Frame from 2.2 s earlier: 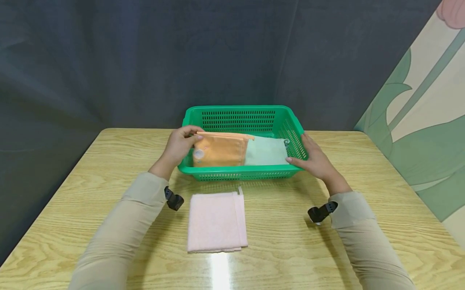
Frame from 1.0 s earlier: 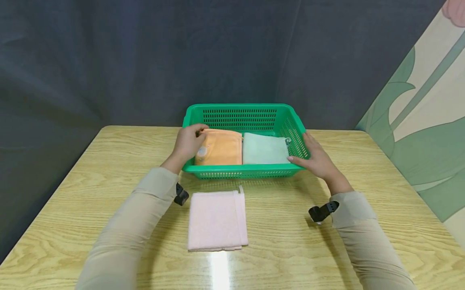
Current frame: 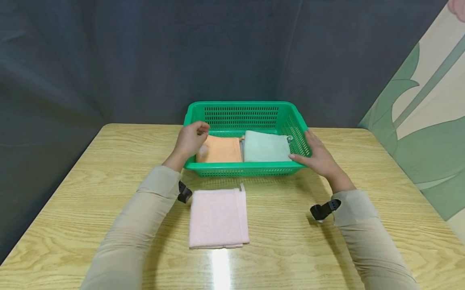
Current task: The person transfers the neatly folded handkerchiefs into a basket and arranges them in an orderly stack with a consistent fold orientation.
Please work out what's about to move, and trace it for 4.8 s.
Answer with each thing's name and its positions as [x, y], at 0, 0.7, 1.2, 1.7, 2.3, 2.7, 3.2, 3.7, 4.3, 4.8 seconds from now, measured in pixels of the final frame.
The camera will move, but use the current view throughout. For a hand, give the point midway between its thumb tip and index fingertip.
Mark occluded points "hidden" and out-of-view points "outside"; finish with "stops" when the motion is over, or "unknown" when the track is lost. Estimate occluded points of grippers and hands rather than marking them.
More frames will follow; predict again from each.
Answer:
left hand: [215, 130] [214, 128] [212, 138] [209, 158] [206, 180] [206, 188] [206, 193] [207, 196] stops

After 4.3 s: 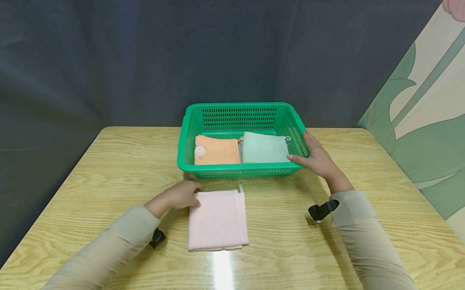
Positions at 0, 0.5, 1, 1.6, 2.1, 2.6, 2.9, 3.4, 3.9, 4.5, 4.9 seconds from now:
folded pink handkerchief: [218, 220] [219, 220] [219, 219] [220, 219] [222, 213] [226, 206] [228, 201] [231, 197] [231, 188] [231, 175] [229, 166]
left hand: [207, 198] [209, 197] [210, 195] [212, 192] [212, 187] [215, 181] [217, 179] [219, 174] [217, 165] [212, 152] [210, 145]

